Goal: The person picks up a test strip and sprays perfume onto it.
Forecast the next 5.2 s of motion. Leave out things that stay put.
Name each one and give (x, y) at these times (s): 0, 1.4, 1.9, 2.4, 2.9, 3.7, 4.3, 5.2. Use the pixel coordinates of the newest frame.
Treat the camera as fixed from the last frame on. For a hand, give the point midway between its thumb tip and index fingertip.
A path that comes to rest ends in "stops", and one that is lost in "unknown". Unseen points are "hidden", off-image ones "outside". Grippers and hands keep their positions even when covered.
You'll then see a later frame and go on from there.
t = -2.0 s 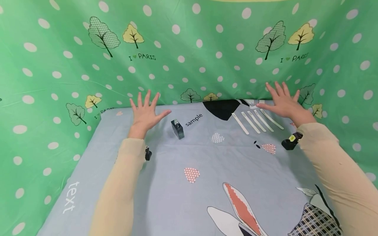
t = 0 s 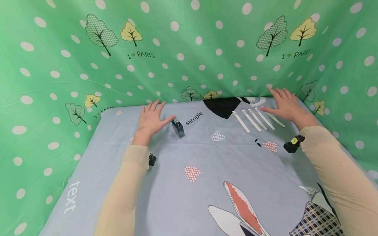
left hand: (167, 108) (171, 115) (173, 117) (173, 120) (174, 122) stops
right hand: (264, 96) (267, 102) (268, 104) (270, 105) (272, 107) (278, 108) (287, 109) (282, 124)

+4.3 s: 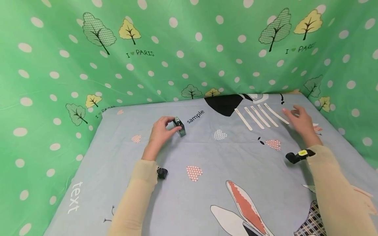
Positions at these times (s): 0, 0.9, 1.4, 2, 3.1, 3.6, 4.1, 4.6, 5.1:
white paper test strip: (276, 114) (276, 114) (276, 115) (275, 114) (274, 109) (271, 108) (264, 108) (256, 109) (252, 109)
right hand: (291, 106) (286, 121) (286, 124) (287, 123) (292, 114) (289, 114) unknown

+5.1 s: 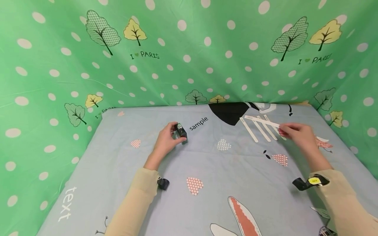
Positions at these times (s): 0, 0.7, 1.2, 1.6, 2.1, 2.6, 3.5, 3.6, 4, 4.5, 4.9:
dark glass perfume bottle: (181, 133) (180, 130) (180, 125) (180, 123) (180, 123) (181, 125) (184, 127) (185, 127) (186, 128) (181, 124) (178, 124)
white paper test strip: (263, 121) (260, 120) (256, 120) (253, 119) (247, 114) (240, 112) (230, 110) (230, 110) (227, 107) (233, 107) (241, 107)
left hand: (179, 131) (179, 128) (180, 123) (179, 117) (181, 117) (182, 118) (186, 122) (187, 122) (188, 124) (182, 119) (180, 119)
right hand: (279, 126) (276, 125) (272, 124) (269, 123) (264, 117) (257, 114) (246, 111) (245, 111) (242, 109) (249, 108) (257, 110)

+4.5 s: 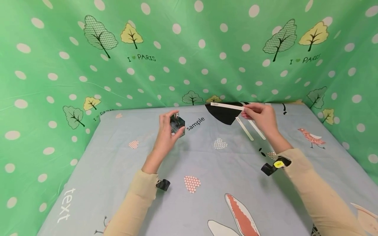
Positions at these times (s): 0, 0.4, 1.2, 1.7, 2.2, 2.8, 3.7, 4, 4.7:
dark glass perfume bottle: (177, 124) (175, 124) (171, 125) (170, 124) stops
white paper test strip: (228, 106) (235, 106) (247, 107) (256, 106) (262, 106) (269, 108) (277, 113) (281, 115) (286, 118)
left hand: (178, 119) (176, 119) (171, 119) (170, 118) (169, 119) stops
right hand: (243, 108) (250, 108) (263, 110) (271, 109) (279, 110) (285, 112) (294, 118) (297, 121) (302, 125)

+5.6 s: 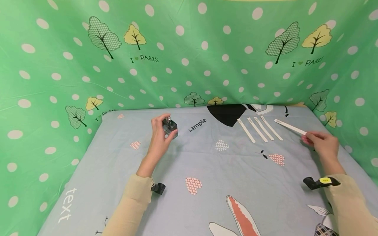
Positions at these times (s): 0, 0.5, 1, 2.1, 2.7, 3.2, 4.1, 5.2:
white paper test strip: (291, 127) (292, 130) (292, 131) (295, 133) stops
white paper test strip: (272, 128) (272, 128) (272, 128) (272, 128) (272, 128) (272, 128) (272, 127) (254, 117)
right hand: (307, 133) (308, 136) (310, 137) (296, 135) (287, 133) (286, 134) (281, 136) (266, 124)

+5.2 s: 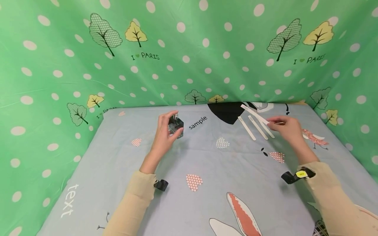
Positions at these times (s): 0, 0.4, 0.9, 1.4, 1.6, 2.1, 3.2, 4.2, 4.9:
white paper test strip: (255, 115) (243, 114) (230, 114) (225, 114) (224, 114) (228, 112) (250, 114) (274, 122) (289, 129)
left hand: (177, 120) (178, 120) (182, 122) (184, 123) (184, 124) (179, 121) stops
right hand: (267, 121) (255, 120) (244, 120) (238, 119) (238, 119) (240, 118) (262, 120) (286, 130) (299, 137)

